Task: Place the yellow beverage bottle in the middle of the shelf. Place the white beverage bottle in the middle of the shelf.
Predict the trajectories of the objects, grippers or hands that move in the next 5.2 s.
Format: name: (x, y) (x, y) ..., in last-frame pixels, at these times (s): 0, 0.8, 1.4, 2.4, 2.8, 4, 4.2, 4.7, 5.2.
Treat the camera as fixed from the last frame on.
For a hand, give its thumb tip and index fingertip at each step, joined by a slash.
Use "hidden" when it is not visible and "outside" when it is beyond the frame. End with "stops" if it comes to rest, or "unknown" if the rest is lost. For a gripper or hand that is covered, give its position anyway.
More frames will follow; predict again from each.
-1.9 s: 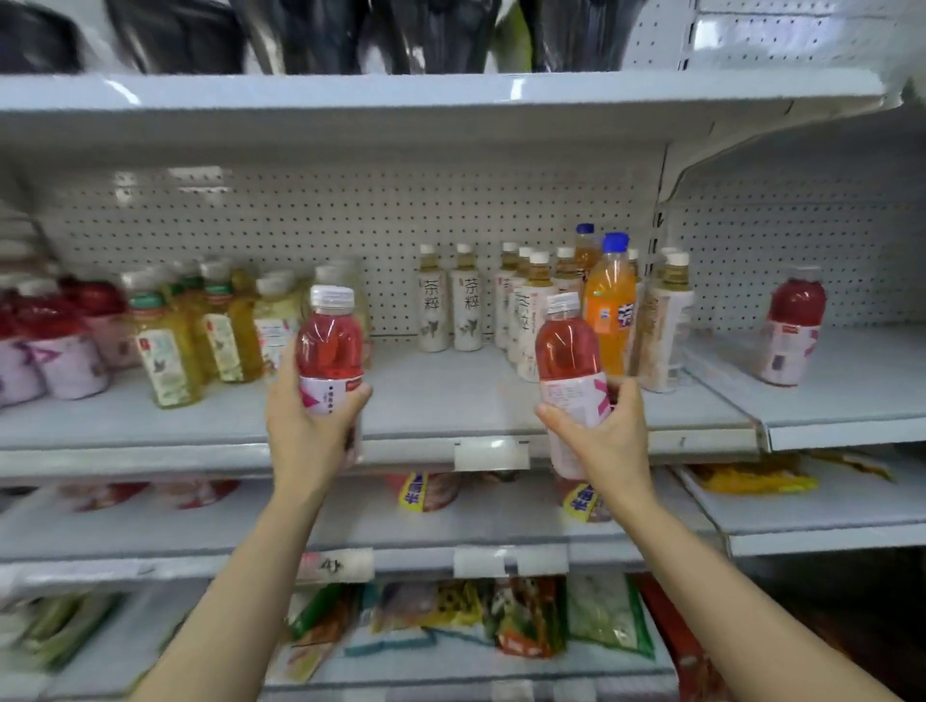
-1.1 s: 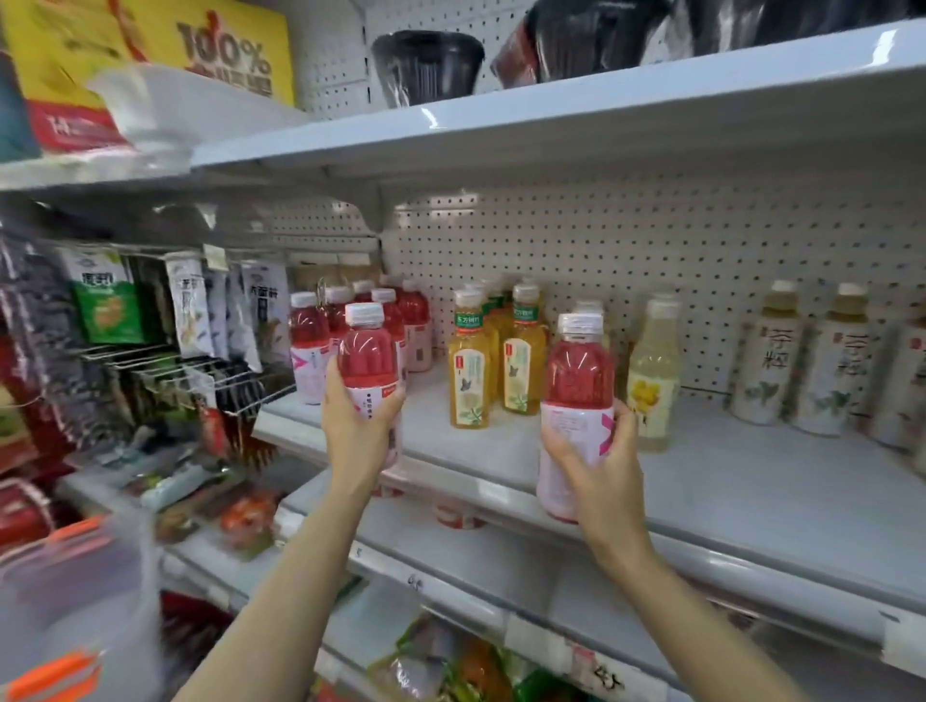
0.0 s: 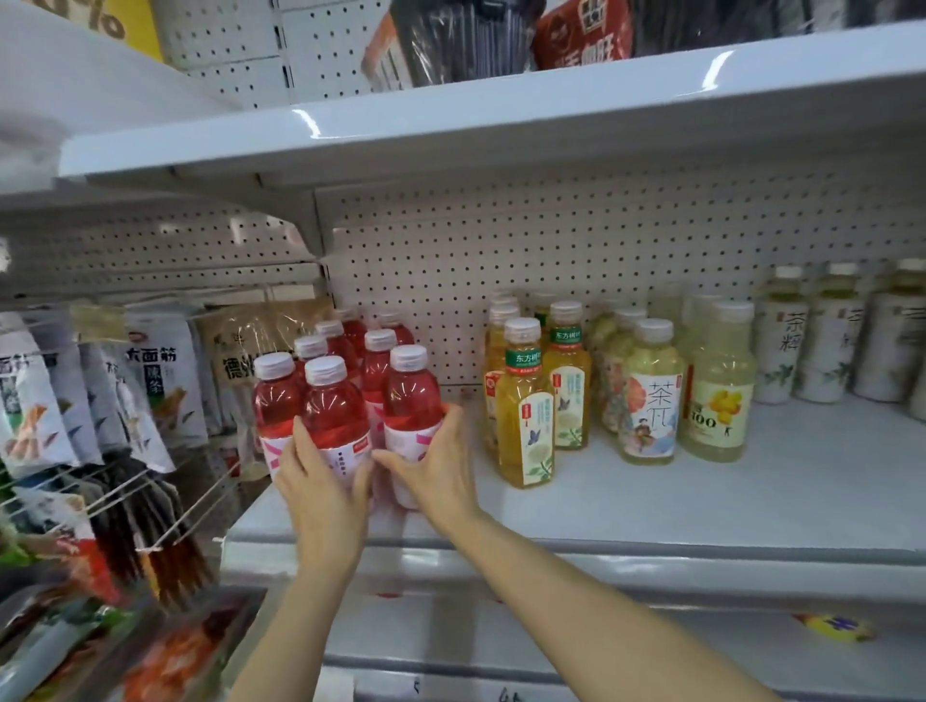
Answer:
white-label tea bottle: outside outside outside outside (814, 351) (827, 351) stops
white-label tea bottle: outside outside outside outside outside outside (913, 350) (918, 344) (910, 360)
left hand: (370, 459)/(298, 423) (577, 469)/(557, 422) outside outside (861, 369)/(789, 348) outside/(920, 301) outside/(892, 314) outside/(923, 302) outside
right hand: (371, 456)/(428, 410) (666, 476)/(677, 447) outside outside outside outside outside outside outside

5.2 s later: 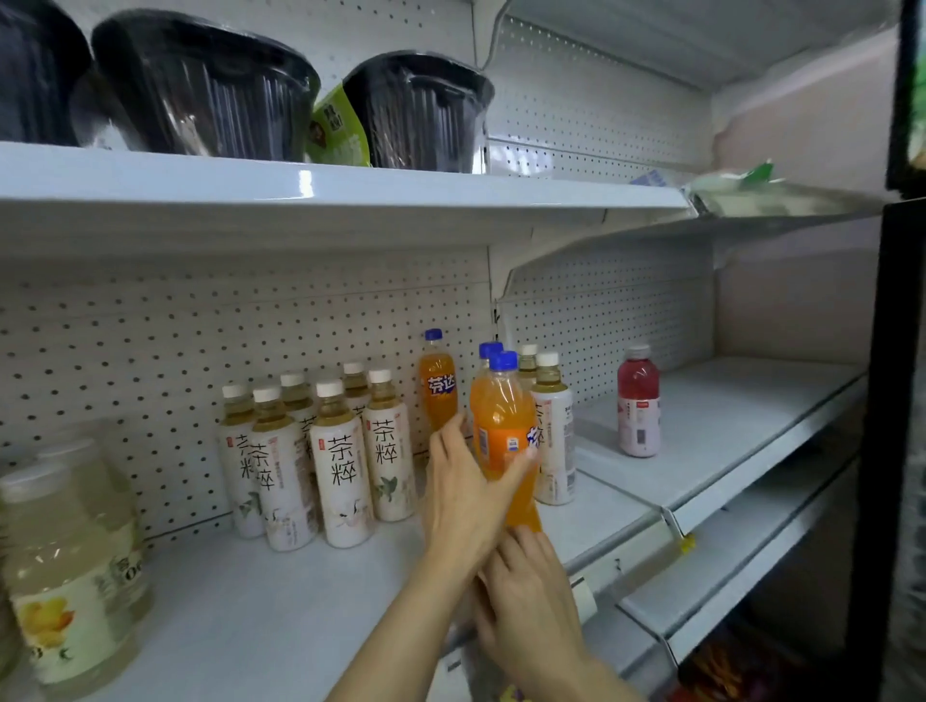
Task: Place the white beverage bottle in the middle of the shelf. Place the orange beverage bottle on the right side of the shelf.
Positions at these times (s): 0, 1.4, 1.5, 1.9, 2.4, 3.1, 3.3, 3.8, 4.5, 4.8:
pink drink bottle: (638, 401) (632, 402) (639, 404) (679, 396) (695, 411) (684, 448) (668, 455) (638, 471) (621, 508) (580, 514)
white-label tea bottle: hidden (497, 424) (497, 424) (497, 424) (497, 424) (497, 424) (497, 424) (500, 424) (446, 440) (400, 464)
orange soda bottle: (508, 441) (522, 458) (557, 455) (608, 422) (620, 411) stops
orange soda bottle: (483, 398) (483, 398) (483, 398) (483, 398) (495, 431) (451, 420) stops
left hand: (532, 445)/(463, 402) (563, 494)/(509, 460) (592, 486)/(540, 450) (635, 448)/(586, 423) (537, 437)/(459, 437) (476, 434)/(433, 423) (471, 431)/(430, 420) (519, 386)/(475, 378) (472, 429)/(418, 400) (426, 454)/(371, 428)
right hand: (477, 577)/(477, 565) (623, 420)/(639, 399) (628, 419)/(644, 401) (665, 414)/(682, 390) (683, 437)/(694, 404) (666, 479)/(678, 431) (651, 490)/(665, 441) (620, 504)/(635, 451) (608, 548)/(612, 480) (564, 556)/(572, 492)

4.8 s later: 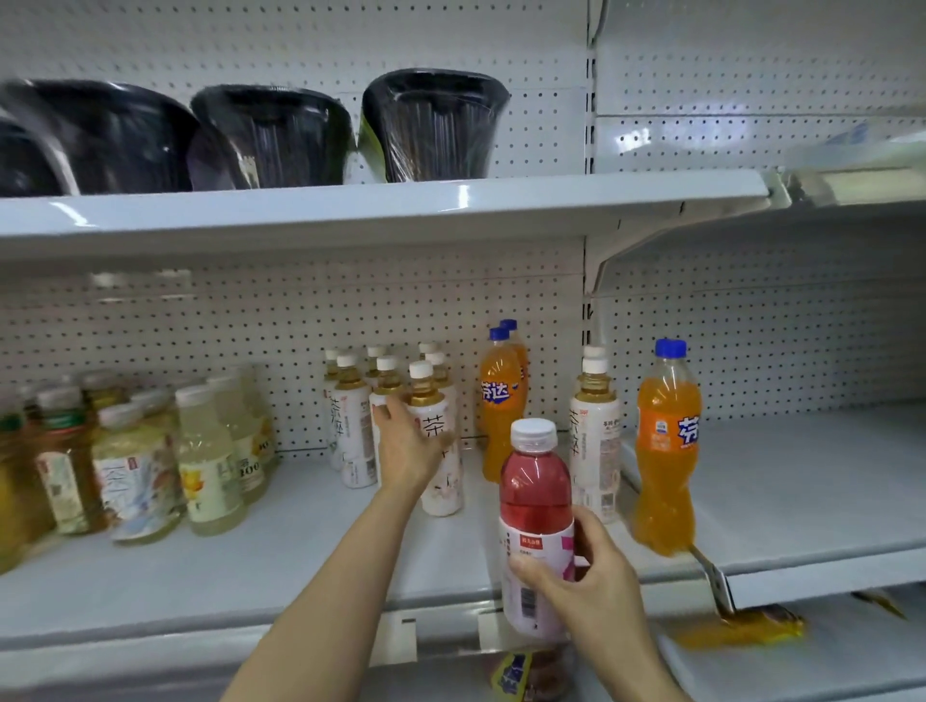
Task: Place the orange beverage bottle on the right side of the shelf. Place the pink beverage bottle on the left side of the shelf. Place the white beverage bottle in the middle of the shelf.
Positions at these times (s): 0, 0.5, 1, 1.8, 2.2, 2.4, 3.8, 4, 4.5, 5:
pink drink bottle: (537, 530) (452, 531) (127, 550) outside outside outside outside hidden hidden hidden
left hand: (452, 436)/(408, 403) (413, 450)/(386, 407) (97, 542)/(87, 513) outside outside outside (131, 541)/(156, 507) (262, 526)/(265, 490) (462, 456)/(404, 414) (440, 464)/(398, 436)
right hand: (509, 564)/(543, 507) (423, 572)/(461, 501) (103, 597)/(162, 527) outside outside outside (243, 561)/(261, 520) (365, 548)/(381, 511) (550, 540)/(571, 497) (562, 474)/(609, 438)

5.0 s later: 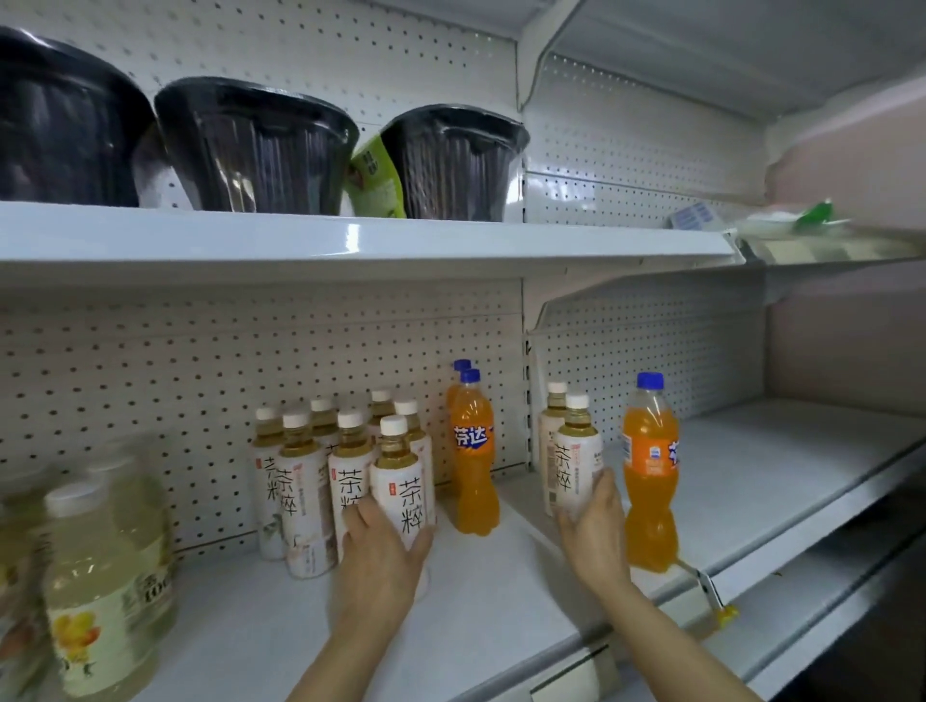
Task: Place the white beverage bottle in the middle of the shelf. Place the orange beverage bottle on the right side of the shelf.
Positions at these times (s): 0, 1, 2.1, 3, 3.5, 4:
white-label tea bottle: (399, 499) (318, 547) (303, 533) stops
white-label tea bottle: (579, 463) (383, 506) (395, 467) stops
white-label tea bottle: (553, 446) (553, 446) (546, 460) (401, 526) (395, 540) (395, 540)
orange soda bottle: (650, 472) (650, 472) (650, 472) (650, 472) (650, 472) (595, 483)
left hand: (431, 526)/(373, 503) (349, 541)/(290, 488) (337, 520)/(267, 492) (443, 547)/(363, 468) (649, 473)/(595, 422) (631, 480)/(555, 428)
right hand: (553, 512)/(591, 468) (298, 596)/(339, 543) (522, 493)/(556, 474) (383, 613)/(426, 543) (601, 566)/(601, 555) (643, 534)/(634, 518)

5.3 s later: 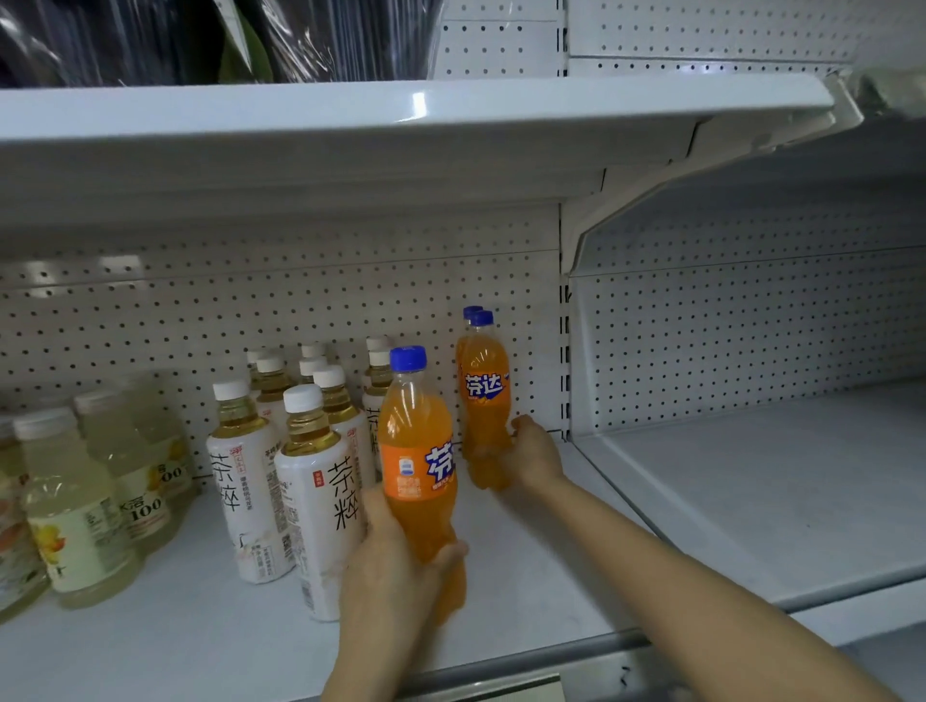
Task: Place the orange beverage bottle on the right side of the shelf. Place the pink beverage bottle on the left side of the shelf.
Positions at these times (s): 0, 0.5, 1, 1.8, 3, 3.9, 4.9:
orange soda bottle: (420, 482) (504, 433) (512, 420) (503, 419) stops
orange soda bottle: (486, 401) (475, 365) stops
left hand: (466, 530)/(391, 473) (522, 478)/(482, 438) (500, 509)/(467, 430) (329, 566)/(222, 451) outside outside outside
right hand: (477, 442)/(500, 429) (474, 445)/(521, 388) (483, 440)/(524, 398) (314, 550)/(406, 424) outside/(7, 646) outside outside

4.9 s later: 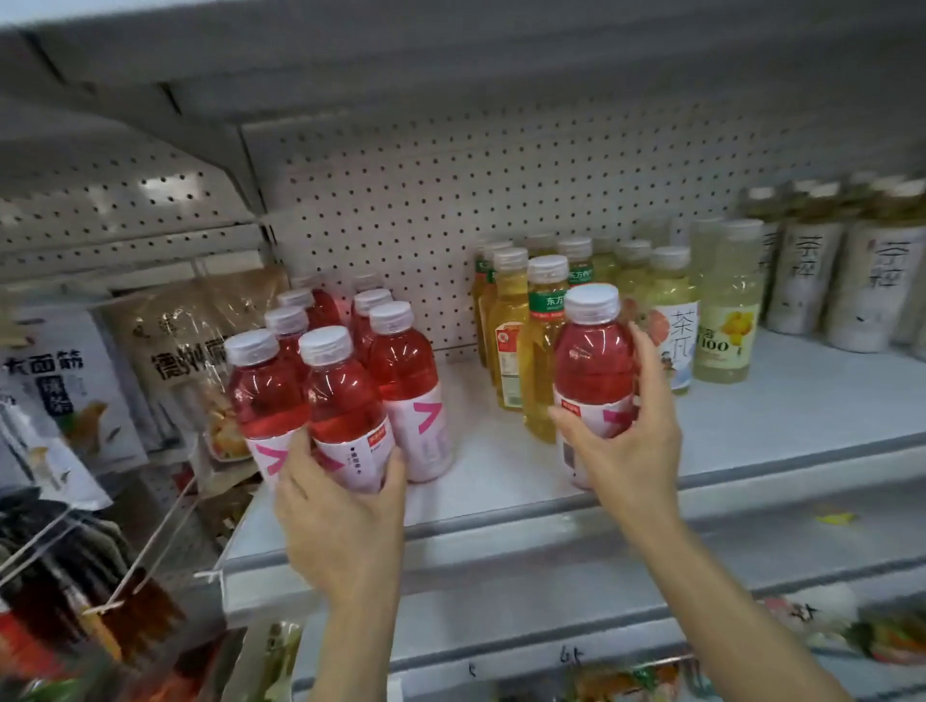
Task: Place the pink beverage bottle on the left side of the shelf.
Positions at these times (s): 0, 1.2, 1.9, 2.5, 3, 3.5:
pink drink bottle: (349, 420) (642, 358) stops
pink drink bottle: (408, 392) (408, 392) (418, 371) (646, 379) (820, 332) (777, 364)
pink drink bottle: (593, 385) (729, 341) (718, 342) stops
pink drink bottle: (368, 333) (368, 333) (368, 333) (368, 333) (368, 333) (416, 379)
left hand: (401, 457)/(309, 432) (678, 394)/(598, 343) (457, 372)/(384, 376) (695, 388)/(603, 333) (444, 412)/(354, 386) (454, 409)/(394, 391)
right hand: (547, 418)/(623, 326) (689, 348)/(777, 277) (713, 359)/(785, 299) (609, 387)/(668, 306) (790, 304)/(862, 246) (820, 296)/(871, 269)

